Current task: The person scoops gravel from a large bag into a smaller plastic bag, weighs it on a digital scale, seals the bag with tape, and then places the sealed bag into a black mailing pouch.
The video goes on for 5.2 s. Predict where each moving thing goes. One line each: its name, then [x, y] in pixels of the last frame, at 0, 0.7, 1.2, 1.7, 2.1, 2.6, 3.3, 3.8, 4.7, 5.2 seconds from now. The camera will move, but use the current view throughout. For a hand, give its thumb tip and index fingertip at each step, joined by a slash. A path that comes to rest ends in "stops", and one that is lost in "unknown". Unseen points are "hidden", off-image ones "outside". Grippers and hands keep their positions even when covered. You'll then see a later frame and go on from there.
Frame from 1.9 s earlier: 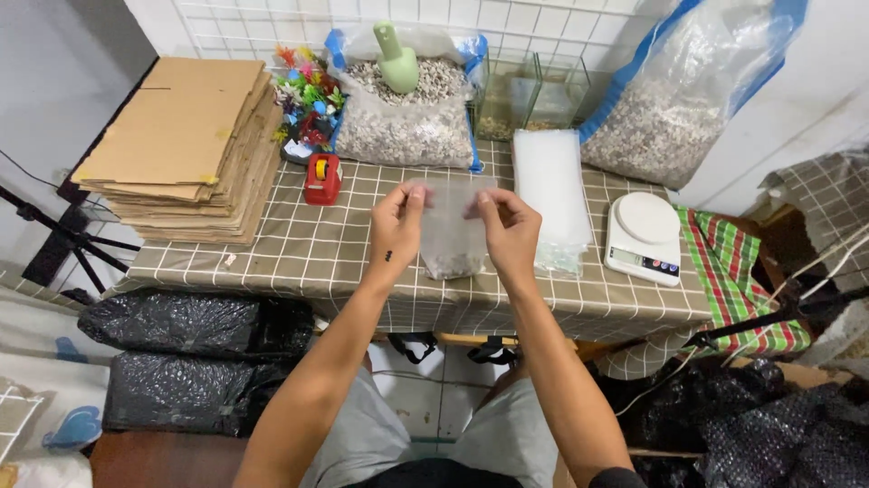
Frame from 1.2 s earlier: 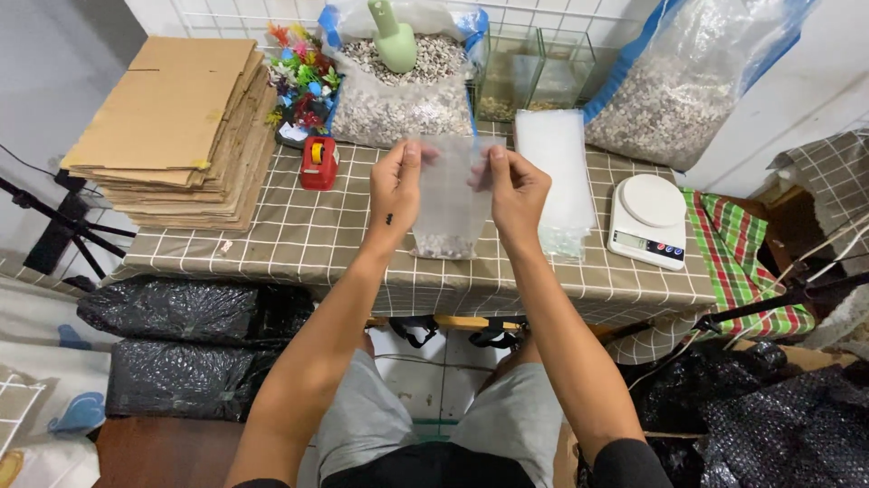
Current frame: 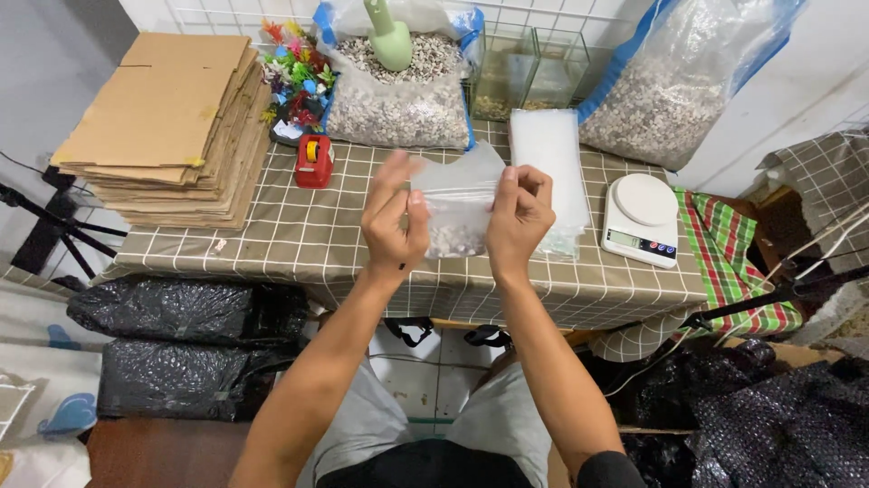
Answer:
small clear plastic bag of gravel: [458, 210] [454, 201] [439, 206] [437, 208] [442, 209] [441, 200] [443, 195] [440, 203] [442, 199] [449, 198]
left hand: [418, 189]/[424, 209] [419, 160]/[419, 188] [413, 224]/[408, 214] [406, 208]/[402, 203] [405, 196]/[408, 210] [416, 183]/[406, 159] [455, 196]/[442, 180] [423, 226]/[417, 202] [449, 214]/[461, 190] [452, 202]/[459, 183]
right hand: [508, 173]/[491, 208] [485, 154]/[479, 190] [451, 232]/[461, 219] [454, 194]/[460, 195] [468, 184]/[469, 187] [472, 187]/[475, 160] [442, 199]/[450, 176] [467, 224]/[463, 212] [429, 259]/[444, 230] [428, 262]/[443, 229]

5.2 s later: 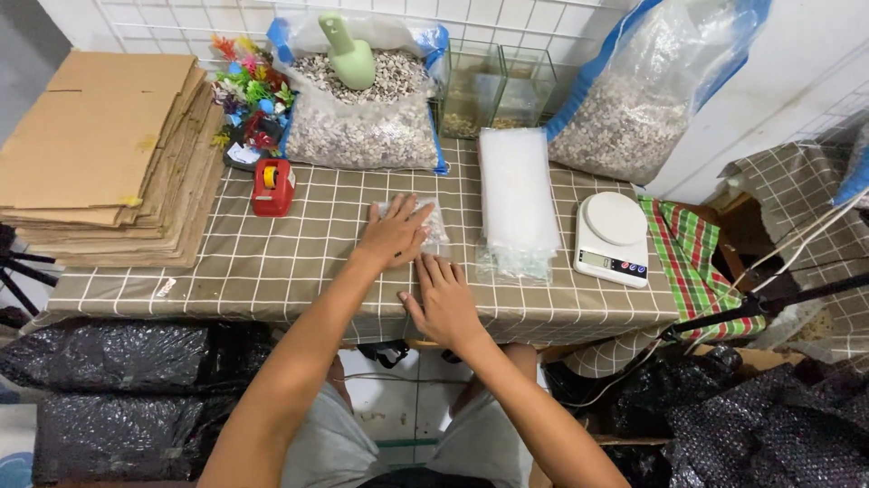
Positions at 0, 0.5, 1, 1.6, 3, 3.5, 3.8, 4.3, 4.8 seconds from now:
small clear plastic bag of gravel: [422, 226] [419, 226] [428, 215] [424, 224] [404, 229] [416, 236] [420, 266] stops
left hand: [426, 229]/[433, 208] [446, 230]/[439, 202] [447, 218]/[435, 187] [413, 208]/[402, 177] [396, 249]/[395, 209] [411, 307]/[403, 273] [400, 336]/[406, 309] [398, 296]/[406, 288] [388, 275]/[398, 259]
right hand: [402, 297]/[417, 261] [404, 296]/[415, 262] [404, 297]/[415, 262] [417, 290]/[416, 260] [414, 252]/[412, 211] [424, 314]/[428, 275] [439, 344]/[432, 306] [447, 304]/[444, 301] [447, 272]/[445, 267]

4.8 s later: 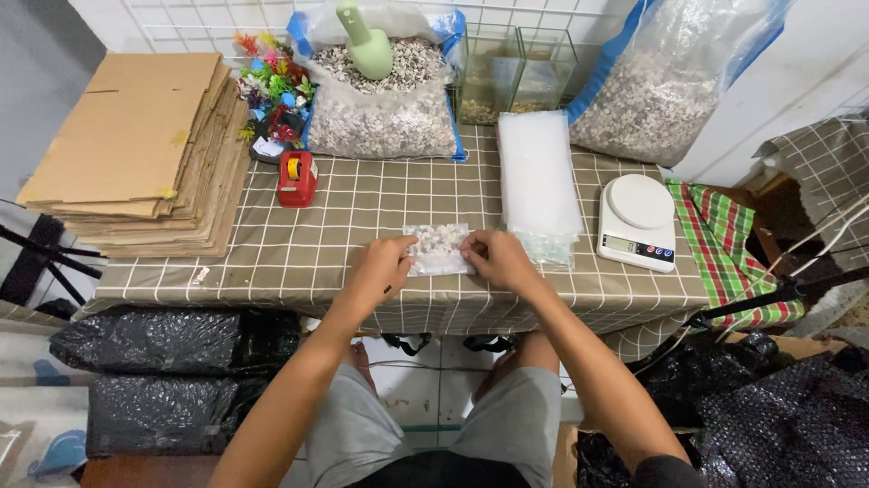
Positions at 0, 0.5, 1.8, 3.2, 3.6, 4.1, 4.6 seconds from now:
small clear plastic bag of gravel: [437, 248] [438, 250] [431, 174] [428, 200] [418, 212] [429, 216] [429, 216]
left hand: [406, 261]/[416, 244] [411, 265]/[407, 226] [406, 188]/[408, 184] [430, 197]/[429, 185] [419, 219]/[398, 187] [414, 298]/[383, 264] [325, 279]/[306, 245]
right hand: [465, 257]/[463, 252] [467, 258]/[462, 223] [473, 180]/[467, 176] [430, 209]/[432, 182] [428, 226]/[436, 189] [447, 292]/[467, 249] [630, 317]/[641, 288]

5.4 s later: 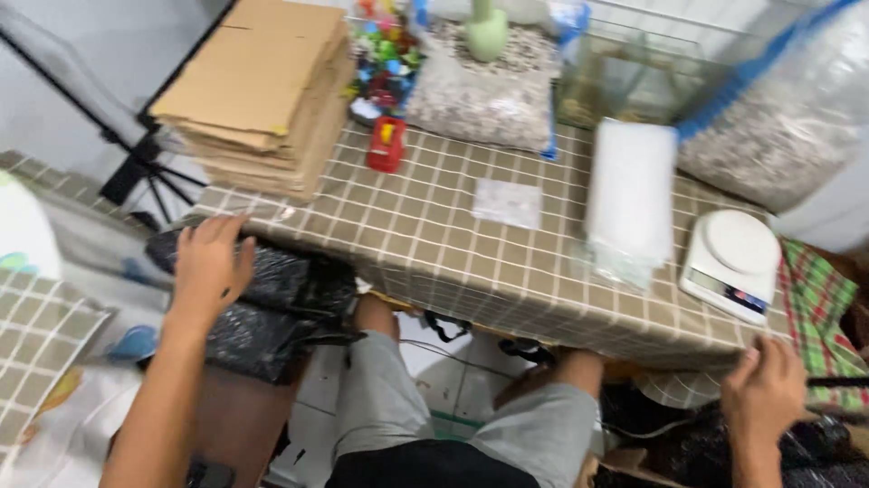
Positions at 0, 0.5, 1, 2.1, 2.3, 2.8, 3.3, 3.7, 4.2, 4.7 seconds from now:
left hand: [251, 243]/[247, 217] [203, 201]/[210, 210] [196, 221]/[176, 220] [492, 213]/[492, 184] [522, 185]/[515, 158] [529, 201]/[530, 177] [485, 198]/[473, 157] [465, 227]/[445, 194] [467, 231]/[454, 192] [472, 219]/[452, 185]

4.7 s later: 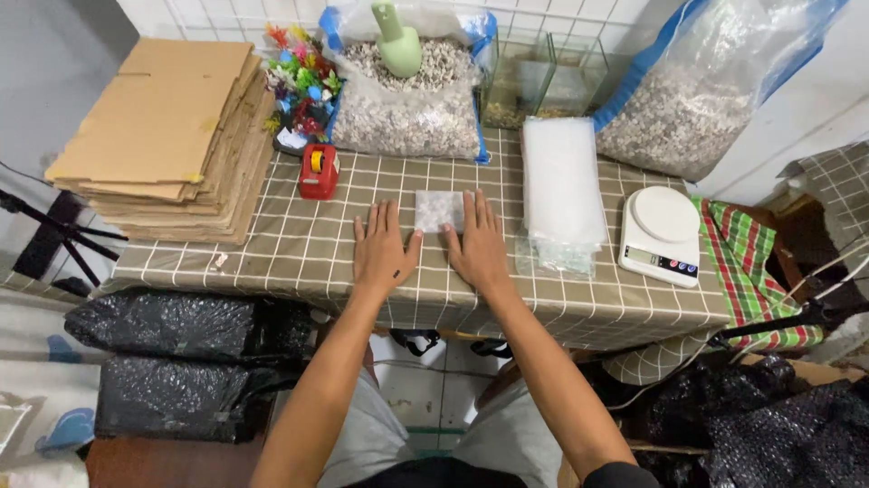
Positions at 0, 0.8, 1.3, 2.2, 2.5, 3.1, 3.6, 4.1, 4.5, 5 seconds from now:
black plastic bag: hidden hidden hidden hidden hidden [686, 483] outside [745, 422] [547, 367] [419, 362]
left hand: [419, 234]/[395, 203] [239, 146]/[219, 129] [224, 146]/[173, 126] [656, 426]/[664, 428] [595, 451]/[589, 421] [585, 463]/[574, 440] outside/[743, 451] [706, 418]/[709, 413] [536, 357]/[523, 356] [386, 308]/[392, 297]
right hand: [445, 229]/[466, 193] [411, 292]/[404, 278] [482, 308]/[464, 312] outside outside/[627, 487] [681, 478]/[678, 480] outside [770, 460]/[760, 449] [551, 386]/[558, 374] [455, 395]/[480, 394]

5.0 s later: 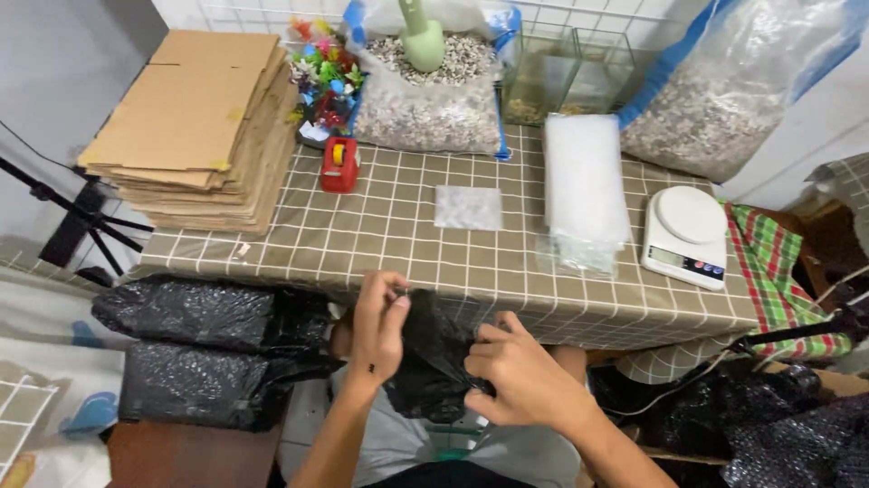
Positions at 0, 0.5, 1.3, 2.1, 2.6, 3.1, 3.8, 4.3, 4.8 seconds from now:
small clear plastic bag of gravel: [467, 207] [467, 207] [467, 207] [467, 207] [465, 214] [465, 217] [414, 169] [478, 236] [474, 254]
black plastic bag: [434, 355] [445, 338] [485, 262] [586, 339] [561, 378] [557, 365] [457, 257] [493, 228] [488, 229]
left hand: [403, 300]/[408, 289] [403, 302]/[416, 288] [434, 296]/[475, 288] [479, 185]/[476, 172] [480, 217]/[456, 195] [475, 206]/[450, 203] [417, 138]/[422, 131] [485, 221]/[475, 223] [473, 243]/[462, 254]
right hand: [470, 389]/[496, 389] [467, 356]/[520, 388] [516, 301]/[570, 254] [650, 358]/[661, 360] [634, 367]/[643, 366] [629, 351]/[635, 350] [484, 210]/[483, 185] [524, 221]/[530, 195] [545, 244]/[531, 249]

